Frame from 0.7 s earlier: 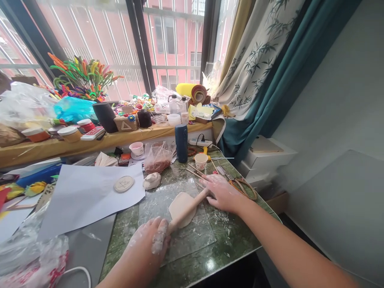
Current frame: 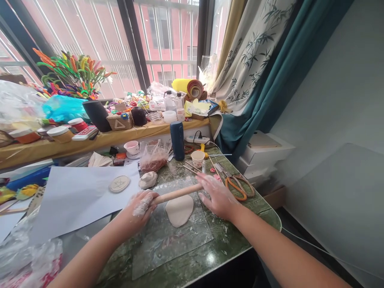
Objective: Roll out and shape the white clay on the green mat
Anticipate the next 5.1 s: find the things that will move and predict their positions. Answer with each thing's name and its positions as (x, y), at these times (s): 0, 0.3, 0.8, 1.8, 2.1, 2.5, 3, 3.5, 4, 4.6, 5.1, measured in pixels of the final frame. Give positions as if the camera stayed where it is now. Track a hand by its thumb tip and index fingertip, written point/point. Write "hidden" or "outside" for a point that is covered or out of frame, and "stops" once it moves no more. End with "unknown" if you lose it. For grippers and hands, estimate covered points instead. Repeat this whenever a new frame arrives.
wooden rolling pin: (178, 194) (181, 193) (184, 194) (179, 215) (182, 217) (181, 209) (180, 200) (182, 215) (176, 207) (175, 205) (173, 210)
left hand: (155, 204)/(158, 202) (161, 195)/(165, 192) (178, 190)/(180, 179) (169, 215)/(171, 193) (179, 215)/(177, 191) (178, 200)/(178, 182) (176, 183)/(176, 173) (166, 218)/(167, 196) (165, 212)/(163, 190) (169, 216)/(168, 195) (174, 231)/(168, 202)
right hand: (203, 194)/(196, 179) (205, 199)/(197, 190) (193, 203)/(190, 186) (190, 233)/(187, 204) (178, 232)/(182, 197) (177, 217)/(182, 188) (183, 189)/(182, 176) (197, 219)/(190, 200) (190, 210)/(187, 190) (188, 202)/(182, 188) (182, 197)/(176, 186)

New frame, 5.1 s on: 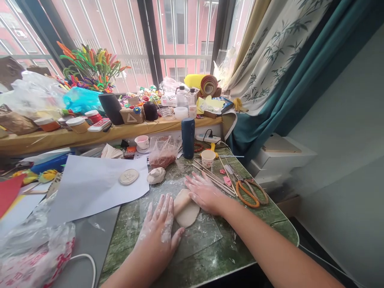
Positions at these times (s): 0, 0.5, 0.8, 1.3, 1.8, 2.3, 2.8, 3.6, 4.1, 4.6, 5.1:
wooden rolling pin: (180, 207) (175, 202) (190, 210) (190, 207) (182, 177) (176, 175) (176, 185) (175, 181) stops
left hand: (180, 228)/(175, 199) (172, 214)/(170, 191) (185, 254)/(188, 215) (182, 236)/(187, 205) (165, 193)/(165, 193) (166, 191)/(166, 195) (165, 196)/(166, 190) (168, 197)/(170, 188) (182, 230)/(181, 189) (181, 227)/(181, 188) (164, 195)/(166, 181)
right hand: (189, 195)/(184, 183) (177, 183)/(176, 173) (197, 212)/(194, 190) (201, 214)/(197, 194) (206, 200)/(199, 187) (188, 231)/(183, 205) (187, 240)/(183, 201) (182, 229)/(185, 192) (204, 196)/(206, 180) (204, 176)/(201, 167) (199, 165)/(206, 166)

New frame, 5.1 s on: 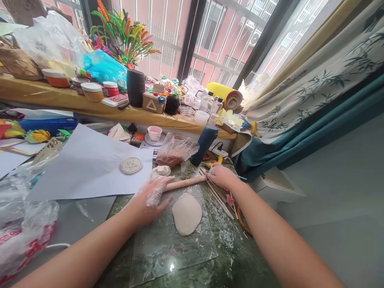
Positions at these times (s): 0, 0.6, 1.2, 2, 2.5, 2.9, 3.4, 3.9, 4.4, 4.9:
wooden rolling pin: (179, 184) (182, 180) (181, 199) (182, 194) (183, 211) (183, 220) (183, 206) (184, 207) (181, 218) (178, 223)
left hand: (169, 197)/(173, 183) (167, 191)/(170, 189) (170, 207)/(176, 196) (165, 196)/(170, 190) (169, 202)/(165, 208) (169, 200)/(173, 196) (161, 188)/(165, 187) (159, 183)/(164, 186) (160, 183)/(164, 187) (157, 181)/(161, 186)
right hand: (206, 174)/(212, 178) (181, 191)/(182, 187) (189, 209)/(192, 208) (203, 201)/(195, 192) (206, 230)/(195, 213) (178, 244)/(182, 211) (176, 223)/(180, 194) (176, 223)/(178, 193) (183, 250)/(174, 214) (185, 259)/(170, 220)

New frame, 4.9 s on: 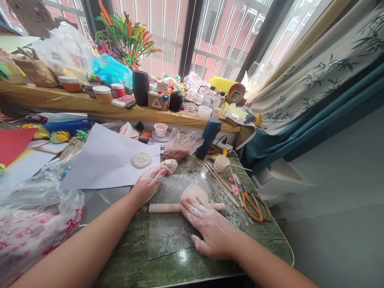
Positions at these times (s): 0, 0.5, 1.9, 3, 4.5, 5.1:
wooden rolling pin: (187, 208) (186, 210) (191, 191) (195, 208) (190, 203) (188, 195)
left hand: (166, 170)/(170, 176) (165, 167)/(170, 174) (165, 168)/(169, 174) (168, 172)/(173, 179) (168, 172)/(172, 177) (171, 176)/(173, 178)
right hand: (195, 237)/(179, 205) (189, 245)/(179, 207) (187, 200)/(185, 180) (192, 240)/(196, 200) (183, 219)/(184, 189) (176, 201)/(181, 178)

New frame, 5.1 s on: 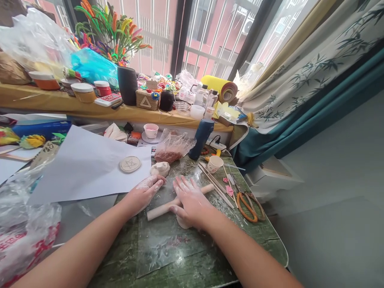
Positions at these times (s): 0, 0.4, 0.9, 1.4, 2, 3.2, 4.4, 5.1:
wooden rolling pin: (181, 202) (176, 198) (180, 196) (197, 191) (201, 197) (187, 207) (176, 220) (159, 236)
flat white clay slab: (186, 211) (188, 208) (188, 208) (188, 208) (188, 208) (187, 212) (189, 204) (188, 205)
left hand: (162, 182)/(165, 184) (168, 209)/(170, 195) (165, 205)/(171, 198) (181, 188)/(188, 186) (203, 183)/(203, 182) (203, 194)/(203, 183) (180, 216)/(189, 195) (152, 215)/(167, 216)
right hand: (168, 209)/(173, 183) (191, 182)/(191, 181) (197, 195)/(193, 184) (215, 206)/(209, 198) (209, 209)/(203, 198) (210, 212)/(202, 198) stops

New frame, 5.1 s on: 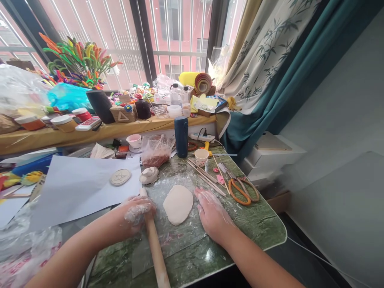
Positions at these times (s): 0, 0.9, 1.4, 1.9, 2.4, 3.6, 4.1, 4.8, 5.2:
wooden rolling pin: (153, 238) (144, 191) stops
thin wooden sculpting tool: hidden hidden hidden hidden hidden (197, 195) (198, 196) (192, 191) (190, 190)
left hand: (140, 221)/(155, 219) (156, 198)/(157, 188) (181, 229)/(182, 188) (182, 229)/(182, 188) (179, 229)/(180, 186) (168, 192)/(171, 187) (170, 190)/(173, 186) (169, 188)/(172, 185) (171, 192)/(172, 185)
right hand: (201, 207)/(194, 192) (190, 221)/(194, 193) (189, 219)/(193, 194) (187, 219)/(191, 191) (209, 193)/(206, 184) (205, 206)/(197, 196) (208, 212)/(194, 200) (201, 199)/(191, 190) (200, 197)/(187, 189)

